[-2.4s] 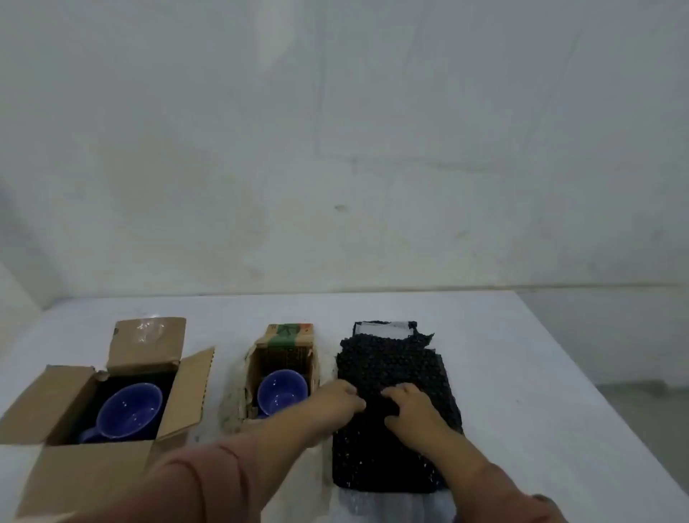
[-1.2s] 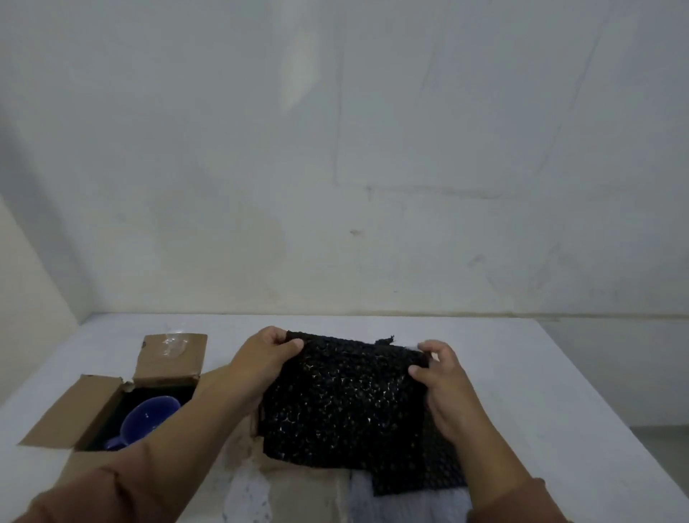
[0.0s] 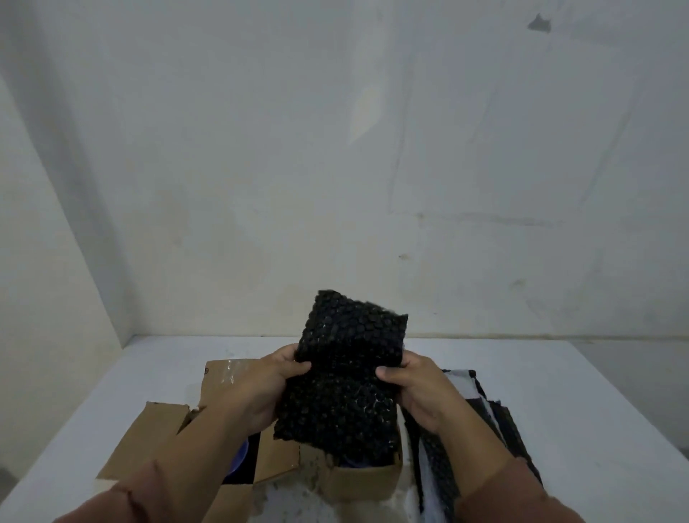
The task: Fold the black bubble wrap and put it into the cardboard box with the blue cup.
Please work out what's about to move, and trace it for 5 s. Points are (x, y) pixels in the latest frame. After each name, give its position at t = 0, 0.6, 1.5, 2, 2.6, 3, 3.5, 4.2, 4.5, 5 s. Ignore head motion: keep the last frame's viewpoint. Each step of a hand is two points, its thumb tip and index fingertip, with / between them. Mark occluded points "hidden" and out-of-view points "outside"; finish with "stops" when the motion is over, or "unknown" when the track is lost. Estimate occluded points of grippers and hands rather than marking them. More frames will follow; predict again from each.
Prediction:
black bubble wrap sheet: (344, 373) (350, 380) (365, 404) stops
dark gray-black bubble wrap sheet: (444, 464) (444, 464) (444, 464) (444, 464) (444, 464) (444, 464) (459, 457) (463, 460) (427, 437) (387, 398)
left hand: (311, 369)/(324, 358) (319, 383)/(328, 357) (342, 406)/(346, 398) (336, 425)/(343, 400) (338, 423)/(341, 409) (337, 429)/(345, 410) (447, 464)/(452, 464) (488, 435)/(476, 435) (418, 397)/(408, 389) (399, 400)/(389, 390)
right hand: (377, 372)/(366, 363) (377, 383)/(373, 349) (381, 401)/(379, 385) (373, 403)/(366, 395) (377, 411)/(372, 407) (383, 430)/(380, 424) (478, 471)/(470, 450) (499, 455)/(497, 435) (478, 425)/(480, 407) (421, 380)/(413, 374)

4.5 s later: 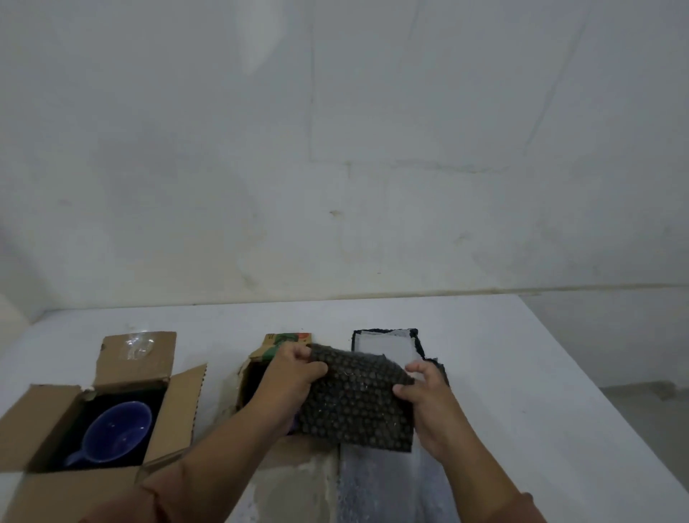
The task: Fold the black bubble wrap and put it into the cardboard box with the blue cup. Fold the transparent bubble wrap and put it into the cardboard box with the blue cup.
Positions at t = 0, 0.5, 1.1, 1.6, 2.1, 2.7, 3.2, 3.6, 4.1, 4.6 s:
dark gray-black bubble wrap sheet: (355, 399) (291, 366) (259, 384) (260, 384) (272, 405) (275, 434) (274, 437) hidden hidden hidden
transparent bubble wrap sheet: (377, 471) (377, 471) (377, 471) (377, 471) (377, 471) (377, 471) (377, 471) (377, 471) (388, 421) (390, 413)
left hand: (327, 364)/(316, 356) (294, 370)/(287, 360) (224, 363)/(240, 361) (236, 382)/(242, 368) (251, 409)/(266, 388) (260, 421)/(259, 434) (258, 421)/(265, 421) (318, 405)/(336, 410) (368, 420)/(359, 414) (377, 388)/(367, 392)
right hand: (392, 388)/(395, 370) (319, 348)/(309, 342) (300, 358)/(270, 358) (296, 377)/(280, 364) (301, 401)/(285, 391) (296, 421)/(299, 426) (301, 418)/(295, 426) (394, 406)/(384, 402) (404, 438)/(402, 421) (400, 419)/(408, 393)

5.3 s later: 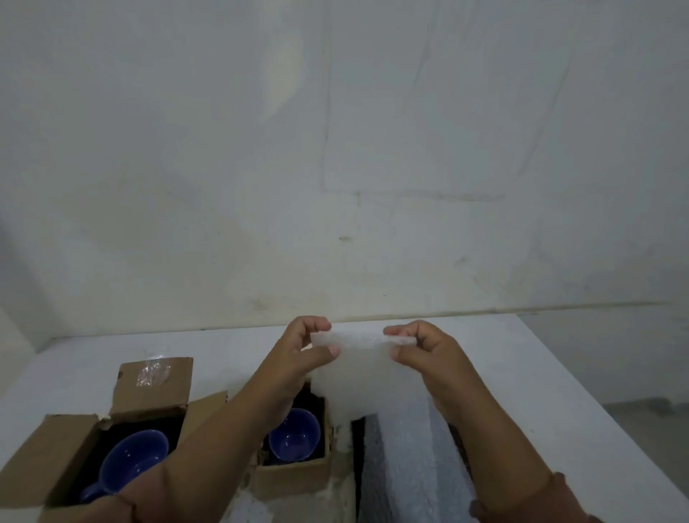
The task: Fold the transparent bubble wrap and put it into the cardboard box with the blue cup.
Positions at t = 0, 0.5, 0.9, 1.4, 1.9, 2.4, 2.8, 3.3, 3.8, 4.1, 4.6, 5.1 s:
transparent bubble wrap sheet: (364, 374) (324, 380) (320, 383) (300, 419) (294, 421) (288, 424) (290, 428) (289, 430) (318, 429) (293, 437) stops
left hand: (340, 346)/(335, 330) (314, 373)/(320, 355) (298, 384)/(312, 362) (275, 403)/(280, 379) (266, 421)/(278, 388) (267, 430)/(272, 400) (269, 441)/(274, 400) (276, 448)/(279, 405) (306, 427)/(319, 398) (393, 474)/(392, 445) (398, 440)/(381, 445) (394, 428)/(386, 432)
right hand: (389, 348)/(395, 348) (358, 358)/(352, 345) (355, 384)/(341, 366) (349, 378)/(332, 369) (330, 400)/(318, 372) (319, 421)/(310, 394) (315, 429)/(303, 398) (312, 438)/(294, 391) (372, 420)/(366, 400) (417, 469)/(412, 467) (415, 476)/(406, 462) (423, 456)/(418, 434)

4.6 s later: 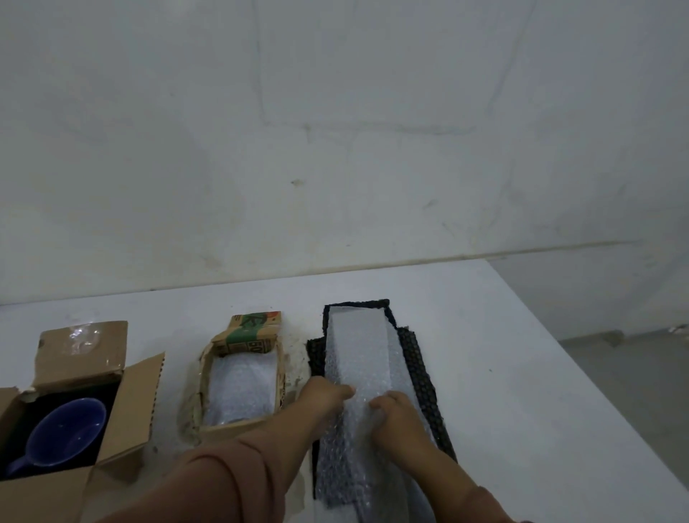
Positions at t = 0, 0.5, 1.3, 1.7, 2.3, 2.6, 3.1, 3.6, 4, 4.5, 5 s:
transparent bubble wrap sheet: (363, 404) (357, 404) (282, 329) (272, 328) (259, 362) (241, 381) (226, 387) (230, 383) (229, 386) (234, 387) (227, 391)
left hand: (355, 390)/(339, 395) (349, 379)/(340, 383) (262, 295)/(246, 294) (258, 335)/(269, 334) (220, 343)/(238, 320) (229, 356)/(240, 340) (210, 360)/(209, 331) (217, 399)/(232, 347) (216, 392)/(226, 352) (221, 398)/(222, 377) (216, 396)/(240, 346)
right hand: (372, 421)/(365, 408) (378, 404)/(375, 382) (321, 313)/(325, 275) (310, 299)/(303, 275) (301, 330)/(282, 331) (289, 336)/(267, 336) (278, 348)/(258, 347) (263, 356)/(261, 339) (268, 398)/(254, 358) (266, 393)/(247, 353) (266, 401)/(242, 350)

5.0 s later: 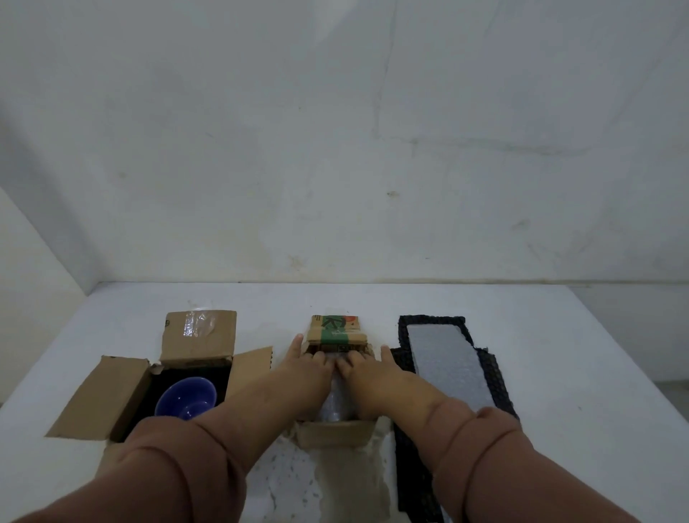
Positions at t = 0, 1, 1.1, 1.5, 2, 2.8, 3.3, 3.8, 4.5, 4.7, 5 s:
transparent bubble wrap sheet: (448, 375) (448, 375) (469, 433) (478, 433) (454, 367) (430, 321) (399, 332) (385, 368) (363, 378) (353, 368) (344, 382)
left hand: (312, 394)/(332, 348) (447, 438)/(444, 412) (449, 437)/(450, 433) (464, 437)/(459, 439) (453, 326)/(422, 317) (390, 333)/(399, 327) (364, 336)/(379, 328) (355, 356)/(360, 340) (339, 367)/(350, 348) (329, 365)/(313, 331) (310, 363)/(318, 351)
right hand: (358, 406)/(333, 352) (484, 419)/(478, 416) (480, 432)/(478, 423) (472, 430)/(474, 411) (485, 352)/(486, 314) (468, 283)/(478, 281) (429, 354)/(416, 335) (424, 346)/(411, 346) (380, 341)/(380, 333) (378, 366)/(382, 323) (364, 368)/(360, 326)

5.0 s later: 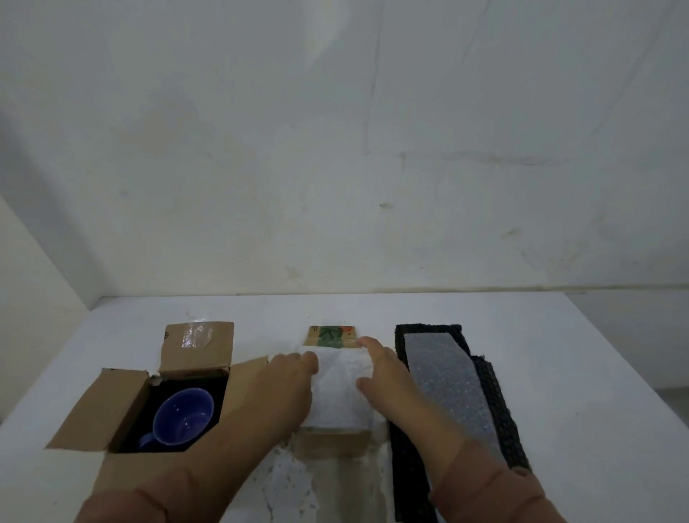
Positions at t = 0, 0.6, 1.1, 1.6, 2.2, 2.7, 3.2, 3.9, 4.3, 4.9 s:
transparent bubble wrap sheet: (450, 397) (450, 397) (450, 397) (450, 397) (450, 397) (450, 397) (450, 397) (461, 435) (457, 425) (413, 341)
left hand: (304, 372)/(313, 359) (297, 394)/(308, 371) (306, 401)/(310, 375) (307, 407)/(321, 360) (315, 404)/(323, 369) (326, 401)/(343, 353) (323, 388)/(336, 355) (460, 427)/(454, 431) (445, 370)/(437, 359) (387, 323)/(380, 307)
right hand: (358, 376)/(354, 335) (358, 406)/(356, 365) (358, 410)/(356, 374) (351, 408)/(340, 354) (354, 400)/(344, 359) (354, 409)/(343, 360) (375, 375)/(366, 345) (460, 450)/(460, 423) (481, 386)/(488, 343) (432, 305)/(435, 302)

